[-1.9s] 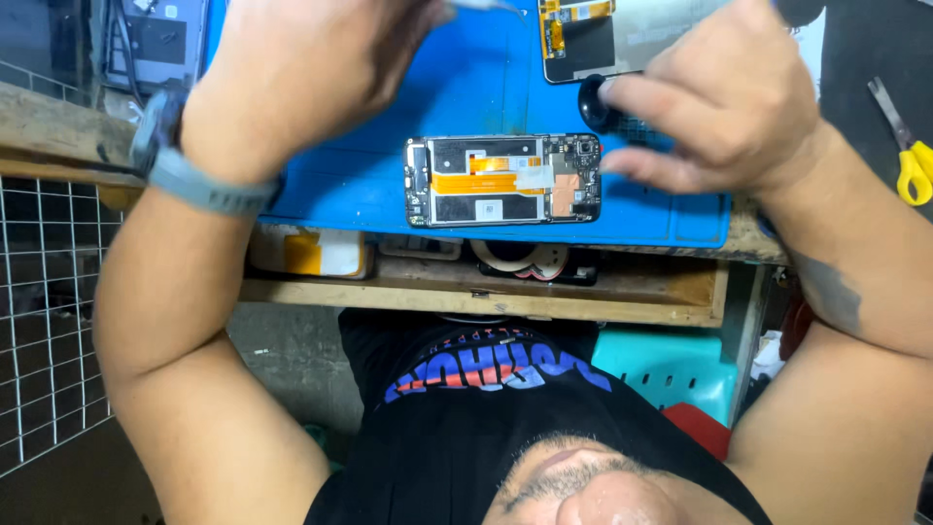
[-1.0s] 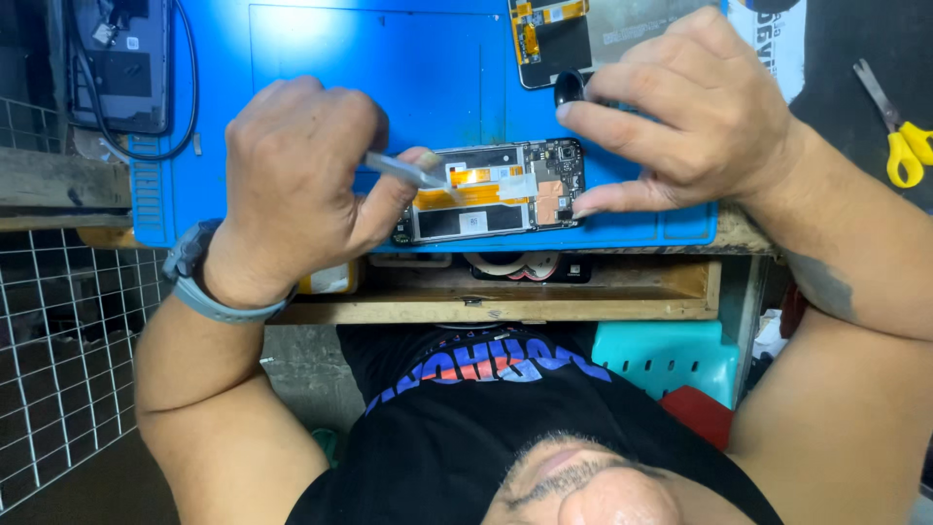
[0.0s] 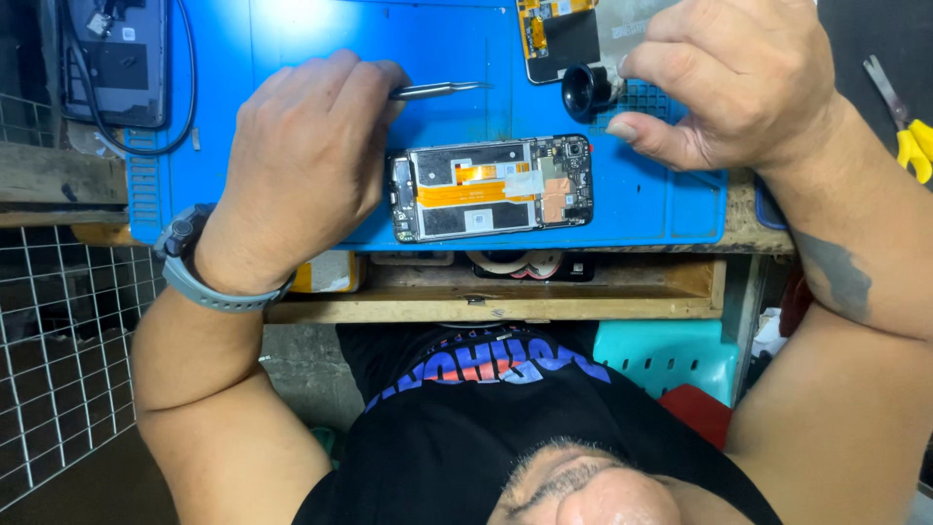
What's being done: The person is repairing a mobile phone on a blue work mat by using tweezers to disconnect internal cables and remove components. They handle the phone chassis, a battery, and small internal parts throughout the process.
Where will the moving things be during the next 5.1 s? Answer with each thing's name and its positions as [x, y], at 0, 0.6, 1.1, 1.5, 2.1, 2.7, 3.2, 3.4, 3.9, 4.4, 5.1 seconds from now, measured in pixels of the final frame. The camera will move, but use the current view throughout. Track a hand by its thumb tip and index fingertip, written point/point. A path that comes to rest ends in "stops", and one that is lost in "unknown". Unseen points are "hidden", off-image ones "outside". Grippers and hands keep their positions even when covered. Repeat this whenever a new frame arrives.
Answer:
metal tweezers: [423, 90] [449, 170] [445, 141] [391, 44] [467, 197] [487, 157] [486, 159] [458, 145] [478, 156] [480, 173] [464, 140]
open phone chassis with orange flex cables: [491, 188] [491, 188] [491, 188] [491, 188] [493, 186] [493, 187] [509, 195] stops
left hand: [395, 111]/[390, 88] [457, 244]/[433, 114] [440, 158]/[405, 108] [342, 85]/[348, 62] [472, 237]/[465, 111] [465, 239]/[462, 130] [474, 227]/[465, 128] [443, 150]/[439, 104] [439, 152]/[449, 127] [455, 161]/[456, 135] [417, 142]/[429, 98]
right hand: [617, 116]/[644, 63] [573, 191]/[583, 91] [679, 131]/[715, 49] unknown

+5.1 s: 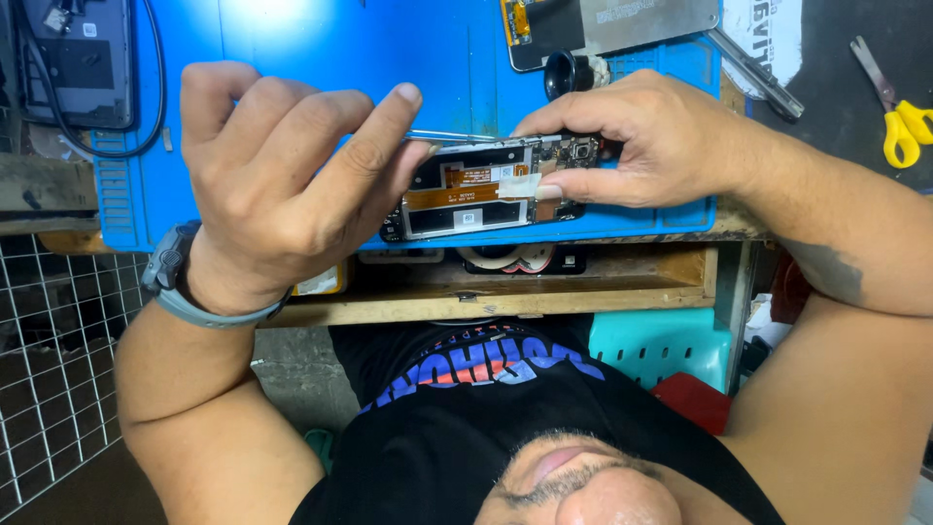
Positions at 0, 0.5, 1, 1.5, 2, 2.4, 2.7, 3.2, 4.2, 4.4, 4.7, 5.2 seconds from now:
metal tweezers: [445, 137] [452, 159] [459, 183] [470, 202] [470, 200] [470, 199] [471, 200] [472, 199] [464, 188] [454, 160] stops
open phone chassis with orange flex cables: [490, 187] [490, 187] [496, 192] [503, 198] [503, 198] [505, 199] [505, 199] [506, 200] [501, 198] [492, 194] [485, 186] [483, 188]
black magnifying loupe: [574, 76] [574, 76] [574, 76] [574, 76] [574, 76] [574, 76] [574, 76] [574, 76] [574, 76] [570, 65] [574, 21] [577, 50]
left hand: [396, 139]/[407, 95] [412, 155]/[417, 119] [427, 172]/[433, 141] [453, 186]/[451, 150] [442, 184]/[450, 154] [443, 182]/[451, 150] [443, 183]/[454, 151] [441, 179]/[455, 151] [444, 175]/[441, 138] [432, 159]/[419, 113] [435, 155]/[425, 108] [433, 162]/[427, 114]
right hand: [551, 190]/[523, 139] [551, 188]/[519, 138] [553, 200]/[524, 150] [553, 211]/[527, 165] [553, 211]/[530, 164] [554, 212]/[529, 166] [552, 213]/[530, 167] [554, 213]/[529, 167] [552, 210]/[527, 160] [552, 196]/[517, 138] [548, 188]/[506, 122] [546, 190]/[505, 124]

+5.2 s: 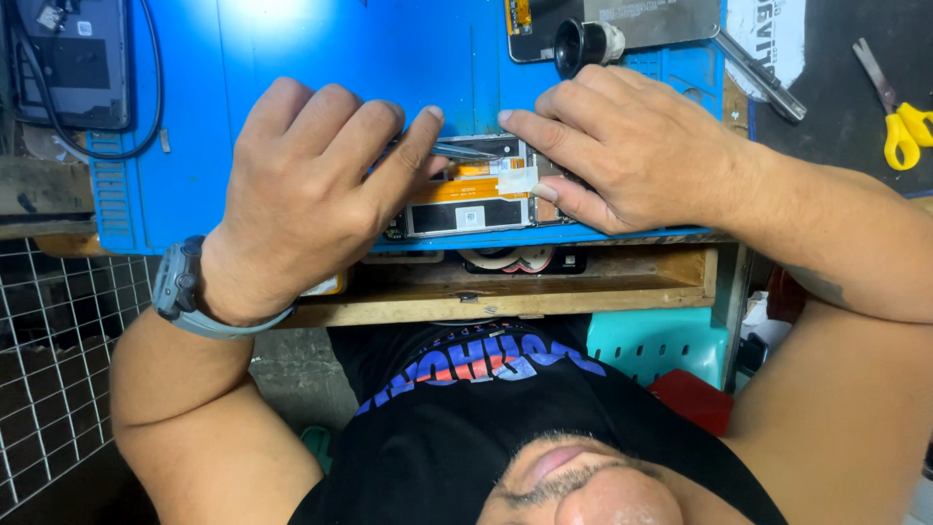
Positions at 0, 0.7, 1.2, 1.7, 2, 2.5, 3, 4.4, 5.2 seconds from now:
metal tweezers: [456, 150] [460, 157] [461, 150] [453, 148] [452, 142] [445, 144] [444, 133] [471, 151] [473, 152]
black magnifying loupe: [588, 45] [581, 87] stops
left hand: [437, 160]/[431, 110] [432, 162]/[436, 112] [434, 159]/[433, 110] [428, 155]/[424, 105] [409, 150]/[411, 104] [416, 146]/[405, 109] [414, 140]/[399, 102] [426, 159]/[431, 121] [426, 161]/[441, 115]
right hand: [550, 188]/[510, 120] [546, 187]/[513, 117] [541, 185]/[514, 117] [538, 186]/[510, 117] [538, 180]/[515, 121] [602, 192]/[616, 117] [658, 153]/[703, 61] [577, 191]/[554, 158] [569, 198]/[545, 164]

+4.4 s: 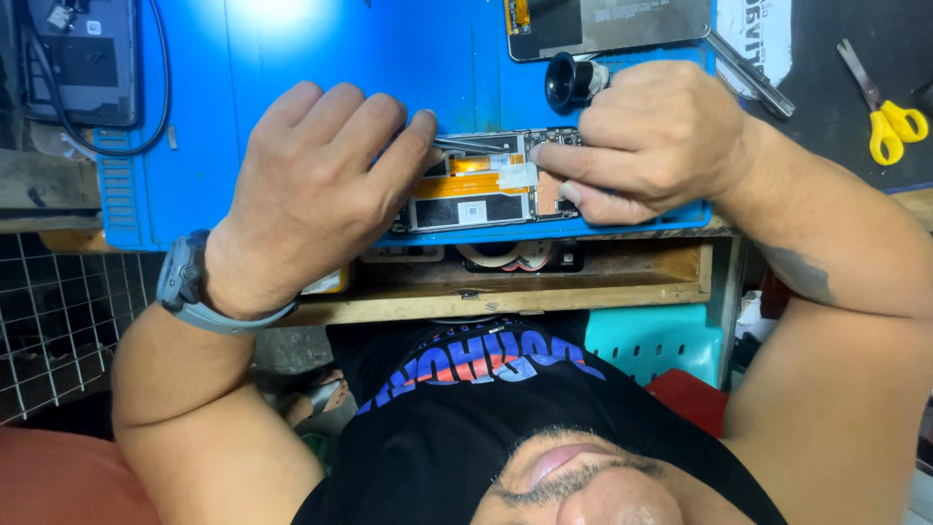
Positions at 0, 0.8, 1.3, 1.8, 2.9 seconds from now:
metal tweezers: [462, 144] [464, 145] [461, 145] [461, 144] [404, 92]
left hand: [418, 152]/[423, 115] [419, 154]/[433, 108] [418, 156]/[429, 112] [411, 156]/[428, 111] [340, 120]/[352, 105]
right hand: [567, 186]/[545, 152] [560, 192]/[536, 159] [561, 189]/[535, 160] [563, 189]/[534, 158] [569, 210]/[555, 158]

